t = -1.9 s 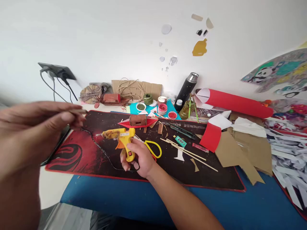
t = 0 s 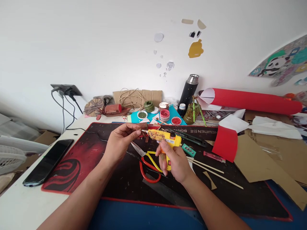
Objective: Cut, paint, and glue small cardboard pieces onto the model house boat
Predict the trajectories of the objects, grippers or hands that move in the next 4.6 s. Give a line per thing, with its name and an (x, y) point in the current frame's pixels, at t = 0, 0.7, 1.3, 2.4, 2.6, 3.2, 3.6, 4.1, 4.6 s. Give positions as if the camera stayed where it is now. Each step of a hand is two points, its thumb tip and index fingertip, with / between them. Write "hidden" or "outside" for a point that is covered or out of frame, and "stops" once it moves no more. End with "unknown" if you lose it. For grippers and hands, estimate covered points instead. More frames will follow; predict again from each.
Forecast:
yellow hot glue gun: (166, 139) (166, 139) (166, 139) (166, 139) (166, 139) (165, 139) (165, 139) (165, 139) (144, 158)
small brown cardboard strip: (143, 130) (143, 131) (142, 131) (141, 130) (140, 130) (139, 130) (138, 129) (138, 129) (114, 121)
left hand: (143, 131)/(138, 130) (143, 132)/(139, 130) (143, 131)/(138, 130) (141, 130)/(136, 128) (141, 130)/(135, 128) (139, 129)/(134, 126) (137, 128)/(132, 126) (138, 127)/(131, 126) (110, 120)/(105, 118)
right hand: (161, 139)/(156, 156) (161, 139)/(159, 157) (160, 139)/(160, 157) (159, 139)/(161, 155) (160, 139)/(160, 155) (159, 140)/(160, 153) (158, 139)/(160, 153) (157, 140)/(160, 156) (135, 164)/(145, 174)

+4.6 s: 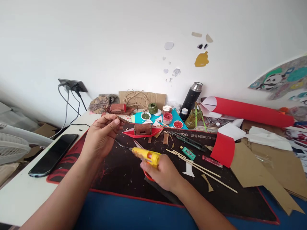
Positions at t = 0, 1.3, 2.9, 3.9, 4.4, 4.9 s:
yellow hot glue gun: (148, 157) (119, 173) stops
small brown cardboard strip: (123, 120) (144, 135) (158, 141) (152, 149) stops
red and brown model house boat: (142, 130) (142, 130) hidden (143, 146) stops
left hand: (120, 119)/(115, 117) (141, 139)/(139, 138) unknown
right hand: (139, 162)/(147, 172) (144, 136)/(144, 140) (159, 141)/(159, 147) (153, 148)/(155, 154) stops

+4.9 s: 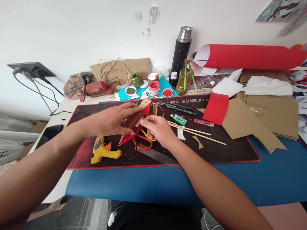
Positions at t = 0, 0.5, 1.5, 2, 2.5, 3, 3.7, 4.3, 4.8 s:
left hand: (134, 129)/(146, 107) (134, 130)/(146, 108) (135, 130)/(147, 108) (135, 130)/(147, 109) (134, 130)/(146, 109) (133, 130)/(144, 108) (129, 127)/(143, 106) (136, 129)/(144, 112) (134, 128)/(143, 114)
right hand: (137, 120)/(142, 126) (137, 120)/(142, 126) (137, 121)/(143, 126) (136, 121)/(143, 126) (134, 120)/(142, 126) (137, 117)/(142, 125) (141, 115)/(141, 114) (140, 118)/(141, 115) (140, 118)/(141, 117)

